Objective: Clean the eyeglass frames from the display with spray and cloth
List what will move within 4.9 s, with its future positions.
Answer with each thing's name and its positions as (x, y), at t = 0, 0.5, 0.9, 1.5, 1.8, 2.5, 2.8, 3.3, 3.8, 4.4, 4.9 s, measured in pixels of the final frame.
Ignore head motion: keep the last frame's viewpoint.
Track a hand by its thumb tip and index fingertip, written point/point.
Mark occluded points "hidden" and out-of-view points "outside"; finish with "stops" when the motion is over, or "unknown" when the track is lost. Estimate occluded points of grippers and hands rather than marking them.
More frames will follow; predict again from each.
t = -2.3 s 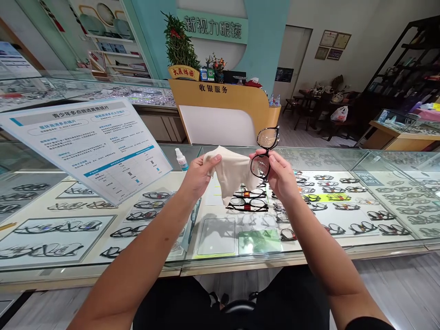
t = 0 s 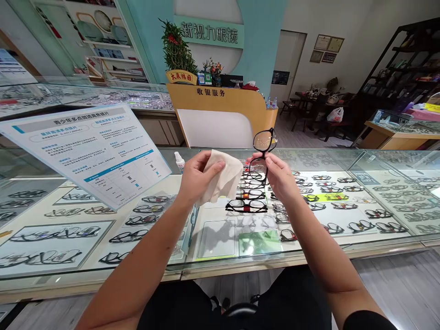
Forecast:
black-framed eyeglasses: (262, 154) (236, 175) (235, 176) (236, 175) (232, 180) (233, 181) (237, 180) stops
beige cleaning cloth: (221, 176) (213, 172) (219, 176) (232, 170) (227, 174) (228, 176) (230, 175) (227, 178) stops
left hand: (228, 163)/(221, 160) (222, 159)/(214, 157) (224, 162)/(222, 165) (231, 169)/(231, 164) (234, 166)/(234, 169) (236, 172)/(235, 174) (236, 174)/(233, 174) (239, 179)/(233, 176) (237, 171)/(233, 175) (243, 180)/(230, 176) (235, 173)/(233, 176)
right hand: (264, 157)/(252, 158) (236, 178)/(228, 183) (234, 178)/(227, 184) (234, 177)/(235, 187) (231, 182)/(229, 194) (232, 186)/(226, 197) (236, 179)/(229, 193) (238, 178)/(231, 190) (238, 179)/(230, 190) (234, 182)/(228, 195) (238, 180)/(234, 196)

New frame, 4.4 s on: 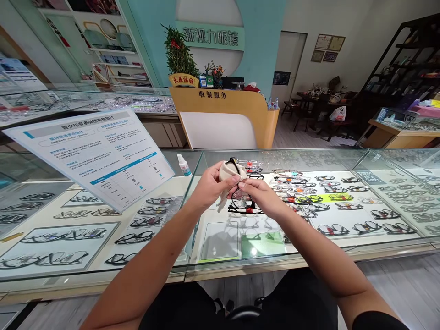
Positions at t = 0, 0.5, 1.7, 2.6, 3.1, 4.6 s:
black-framed eyeglasses: (239, 183) (242, 183) (237, 186) (242, 181) (239, 183) (246, 171)
beige cleaning cloth: (228, 180) (231, 180) (226, 188) (231, 181) (231, 188) (237, 198)
left hand: (245, 180)/(232, 177) (237, 174)/(235, 177) (235, 165)/(228, 178) (244, 181)/(235, 180) (232, 163)/(232, 180) (247, 175)/(244, 188)
right hand: (236, 183)/(230, 196) (240, 181)/(236, 197) (235, 185)/(230, 200) (242, 178)/(236, 193) (236, 182)/(230, 196) (246, 172)/(234, 177)

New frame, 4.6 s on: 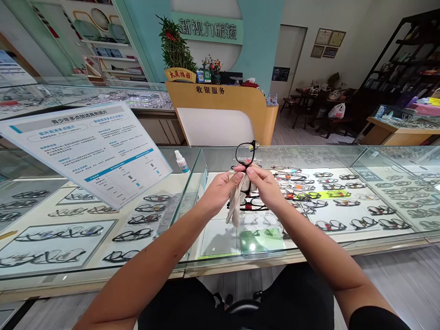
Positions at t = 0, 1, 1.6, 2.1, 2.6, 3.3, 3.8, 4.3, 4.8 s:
black-framed eyeglasses: (245, 168) (250, 165) (246, 168) (251, 163) (254, 161) (246, 167) (250, 164) (253, 163) (262, 156)
beige cleaning cloth: (236, 195) (239, 188) (240, 193) (241, 188) (242, 191) (239, 194) (239, 188) (239, 192) (210, 169)
left hand: (246, 172)/(243, 184) (256, 190)/(251, 174) (251, 175)/(245, 172) (253, 179)/(252, 180) (254, 179)/(250, 184) (247, 172)/(241, 186) (257, 188)/(250, 178) (241, 167)/(239, 183) (219, 164)/(214, 161)
right hand: (245, 168)/(233, 174) (251, 163)/(239, 168) (246, 168)/(232, 171) (255, 162)/(244, 165) (255, 159)/(246, 162) (247, 167)/(235, 171) (252, 162)/(241, 169) (255, 160)/(244, 165) (265, 153)/(255, 159)

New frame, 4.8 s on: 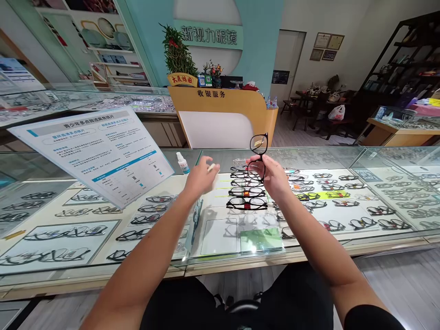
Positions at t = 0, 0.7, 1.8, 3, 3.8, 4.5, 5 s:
black-framed eyeglasses: (258, 157) (250, 179) (242, 102) (250, 105) (251, 106) (245, 97) (238, 97)
beige cleaning cloth: (210, 170) (200, 170) stops
left hand: (219, 165)/(214, 163) (247, 186)/(238, 161) (233, 121)/(205, 88) (240, 120)/(216, 91) (243, 123)/(216, 90) (231, 114)/(211, 86) (227, 108)/(206, 87)
right hand: (261, 154)/(252, 160) (251, 178)/(252, 192) (257, 121)/(272, 95) (266, 119)/(267, 97) (263, 120)/(260, 105) (261, 116)/(272, 90) (258, 116)/(267, 89)

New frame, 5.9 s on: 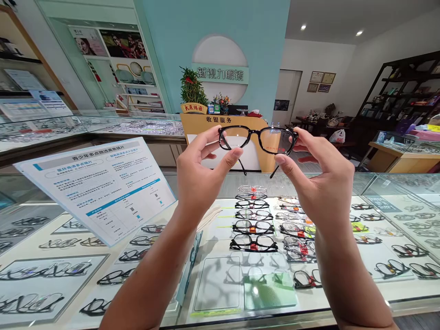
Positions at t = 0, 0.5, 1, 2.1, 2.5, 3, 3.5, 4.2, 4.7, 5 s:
black-framed eyeglasses: (256, 138) (256, 138) (255, 138) (260, 143) (260, 144) (260, 144) (248, 140) (242, 143) (251, 151) (249, 150)
left hand: (243, 149)/(224, 127) (244, 149)/(226, 129) (244, 150)/(224, 128) (257, 159)/(221, 132) (258, 160)/(223, 133) (255, 166)/(222, 129) (246, 158)/(211, 121) (239, 157)/(207, 126) (248, 165)/(201, 140) (248, 165)/(198, 129)
right hand: (278, 156)/(286, 129) (278, 155)/(286, 129) (276, 156)/(285, 130) (274, 158)/(277, 138) (273, 158)/(273, 143) (271, 157)/(272, 143) (262, 159)/(284, 122) (283, 153)/(281, 128) (289, 141)/(279, 136) (295, 146)/(284, 136)

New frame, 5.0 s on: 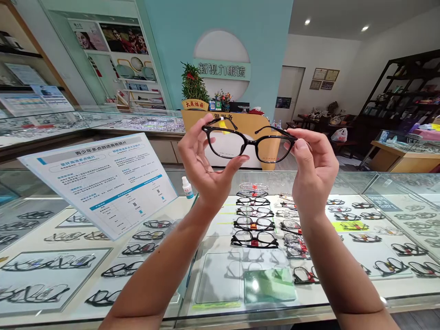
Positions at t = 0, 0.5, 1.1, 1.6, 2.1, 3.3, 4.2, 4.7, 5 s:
black-framed eyeglasses: (252, 146) (256, 143) (269, 159) (272, 168) (270, 159) (288, 156) (296, 186) (299, 192) (299, 192)
left hand: (250, 161)/(201, 124) (257, 163)/(219, 124) (269, 173)/(247, 134) (270, 182)/(254, 135) (264, 160)/(241, 134) (276, 160)/(271, 161) (292, 185)/(292, 184) (279, 183)/(274, 189) unknown
right hand: (299, 143)/(287, 133) (301, 140)/(290, 134) (270, 158)/(270, 161) (271, 167)/(270, 175) (267, 157)/(266, 164) unknown

